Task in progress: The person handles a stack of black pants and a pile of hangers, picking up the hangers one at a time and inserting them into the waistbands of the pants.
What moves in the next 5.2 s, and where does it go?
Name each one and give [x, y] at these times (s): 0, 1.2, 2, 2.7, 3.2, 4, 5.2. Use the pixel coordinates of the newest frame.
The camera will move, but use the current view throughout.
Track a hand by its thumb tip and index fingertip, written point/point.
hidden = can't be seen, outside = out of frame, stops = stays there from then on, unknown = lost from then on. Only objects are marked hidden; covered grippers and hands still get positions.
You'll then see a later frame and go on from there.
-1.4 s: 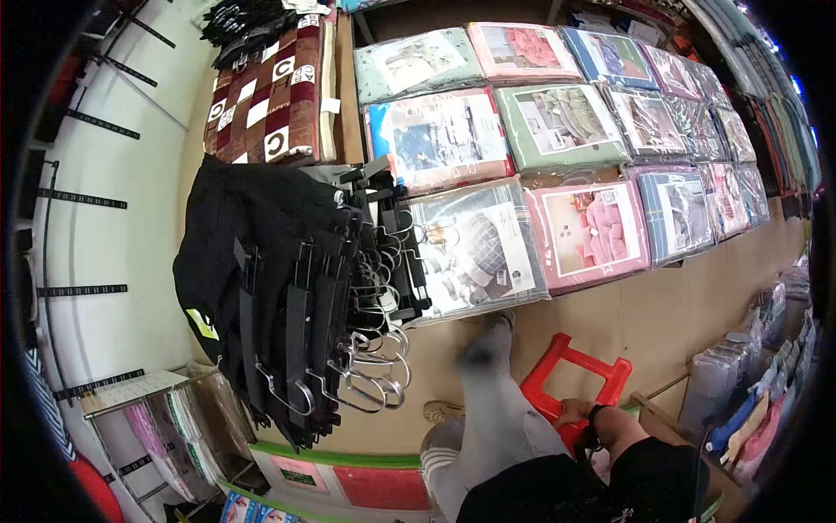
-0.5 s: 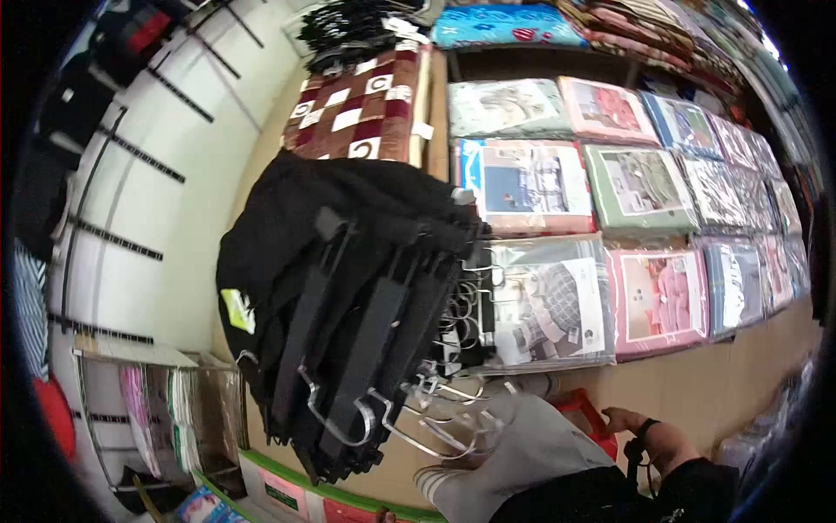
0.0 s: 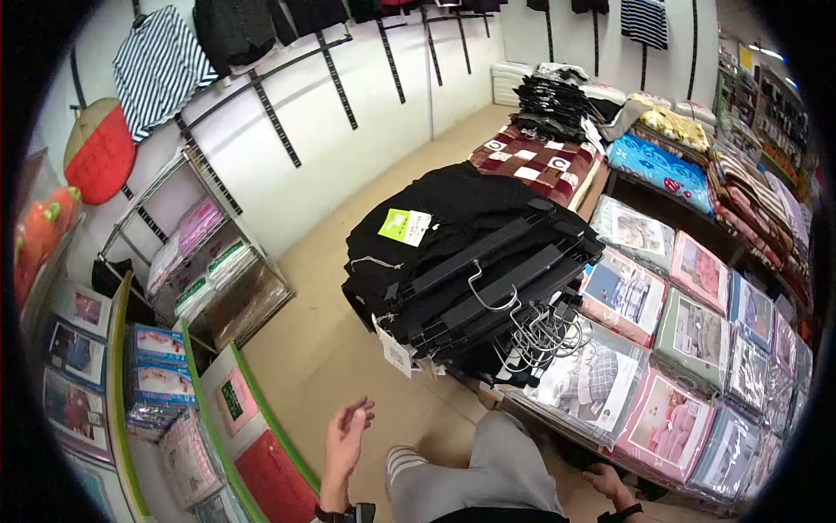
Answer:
left hand: [362, 411]/[362, 399] [393, 303]/[384, 276] [391, 313]/[388, 287] [402, 311]/[391, 291] stops
right hand: [581, 476]/[588, 472] [552, 397]/[546, 346] [407, 352]/[392, 329] [448, 392]/[406, 346] [449, 426]/[433, 388] [559, 419]/[587, 389] unknown

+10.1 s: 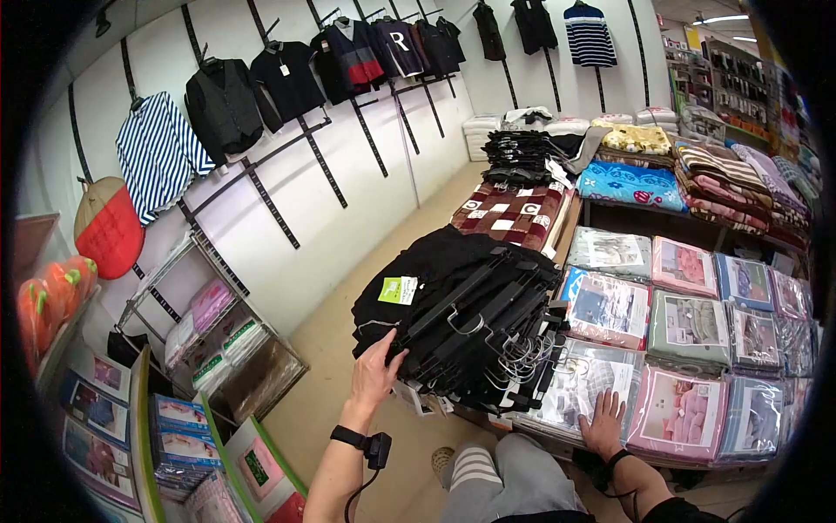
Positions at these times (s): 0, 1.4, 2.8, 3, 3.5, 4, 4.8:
black clip hanger: [451, 305] [443, 296] [573, 304] [644, 363] [633, 397] [618, 382] [613, 379]
left hand: [405, 353]/[393, 329] [402, 343]/[394, 325] [499, 370]/[506, 338] [595, 417]/[609, 392] [600, 454]/[618, 427] [439, 383]/[425, 356] [427, 383]/[418, 354]
right hand: [580, 419]/[603, 395] [582, 416]/[602, 396] [617, 257]/[613, 233] [687, 316]/[668, 308] [629, 405]/[629, 399] [613, 399]/[623, 391] [604, 374]/[610, 362]

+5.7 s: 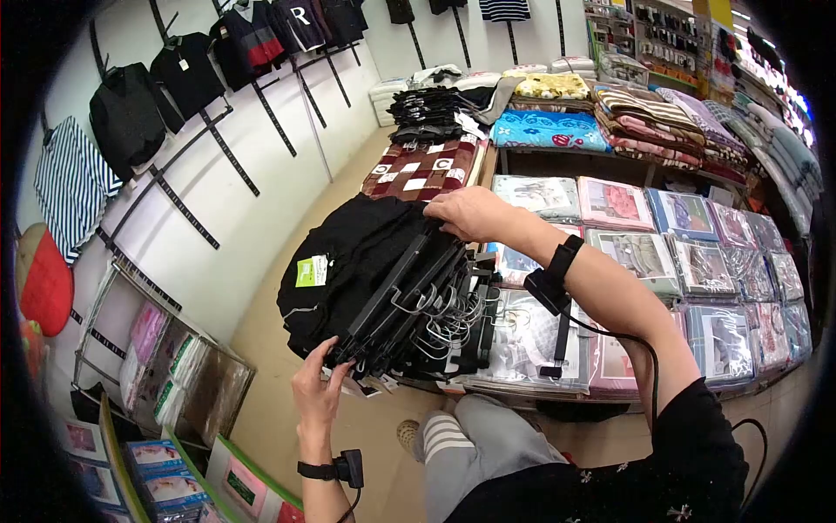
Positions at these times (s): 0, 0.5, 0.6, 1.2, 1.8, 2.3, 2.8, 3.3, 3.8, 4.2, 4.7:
black clip hanger: [387, 290] [381, 286] [380, 287] [382, 290] [581, 323] [575, 321] [550, 322] [549, 319] [555, 329] stops
left hand: [347, 364]/[333, 340] [339, 364]/[326, 336] [340, 358]/[323, 332] [340, 363]/[325, 342] [524, 391]/[526, 362] [531, 409]/[524, 379] [359, 378]/[343, 348] [366, 368]/[359, 335] [375, 370]/[362, 337] [371, 371]/[357, 337] [375, 365]/[354, 334]
right hand: [447, 231]/[439, 217] [441, 229]/[438, 218] [442, 230]/[438, 217] [447, 228]/[443, 213] [609, 311]/[620, 292] [565, 339]/[562, 336] [545, 340]/[561, 323] [541, 349]/[543, 336] [482, 245]/[475, 216] [471, 243]/[455, 223] [453, 227]/[442, 208]

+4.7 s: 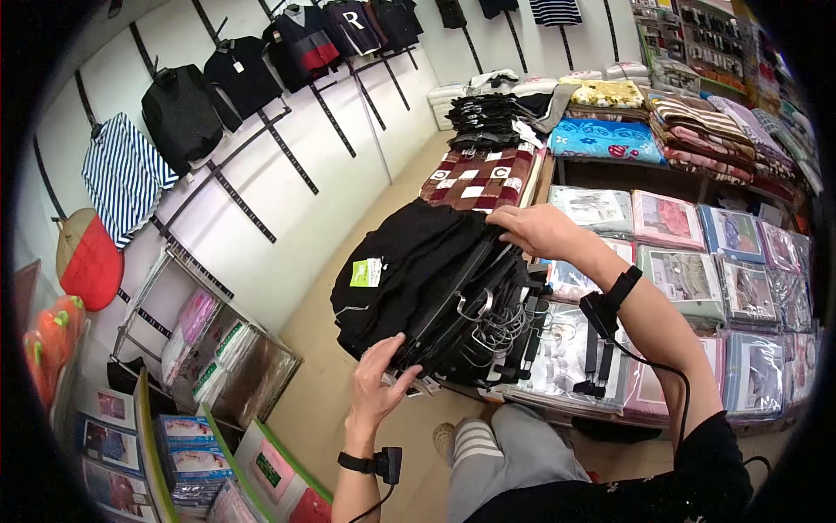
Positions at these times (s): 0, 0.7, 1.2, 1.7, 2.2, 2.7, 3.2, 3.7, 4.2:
black clip hanger: [453, 290] [438, 288] [445, 293] [451, 295] [598, 350] [604, 347] [598, 338] [599, 357] [599, 357]
black clip hanger: hidden hidden hidden hidden [471, 308] [471, 308] [471, 308] [470, 314] [454, 286]
left hand: [419, 368]/[401, 337] [384, 345]/[379, 322] [400, 353]/[390, 327] [401, 351]/[390, 330] [546, 406]/[546, 380] [562, 424]/[563, 394] [428, 367]/[411, 344] [423, 371]/[416, 347] [397, 345]/[394, 331]
right hand: [505, 241]/[494, 222] [498, 239]/[486, 214] [503, 244]/[493, 220] [512, 245]/[502, 222] [635, 312]/[637, 300] [593, 353]/[593, 350] [587, 348]/[594, 339] [566, 300]/[573, 277] [518, 240]/[508, 217]

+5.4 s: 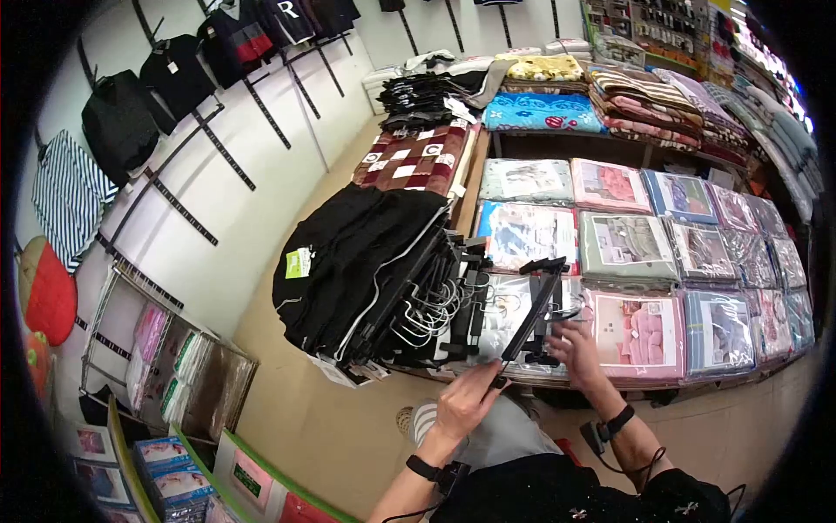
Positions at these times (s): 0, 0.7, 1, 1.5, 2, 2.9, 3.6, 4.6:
black clip hanger: [530, 323] [526, 308] [519, 309] [518, 312] [518, 312] [518, 312] [518, 312] hidden
black clip hanger: [398, 290] [398, 290] [398, 290] [400, 288] [397, 276] [410, 283] [531, 337] [520, 308]
left hand: [500, 386]/[500, 361] [397, 382]/[383, 362] [354, 357]/[338, 337] [365, 356]/[354, 329] [356, 344]/[339, 324] [376, 356]/[356, 334] [499, 410]/[506, 387] [354, 369]/[340, 348]
right hand: [564, 330]/[560, 322] [521, 322]/[534, 308] [518, 324]/[543, 298] [472, 250]/[470, 226] [454, 232]/[444, 211] [478, 226]/[474, 206] [512, 365]/[511, 359] [510, 332]/[523, 310]

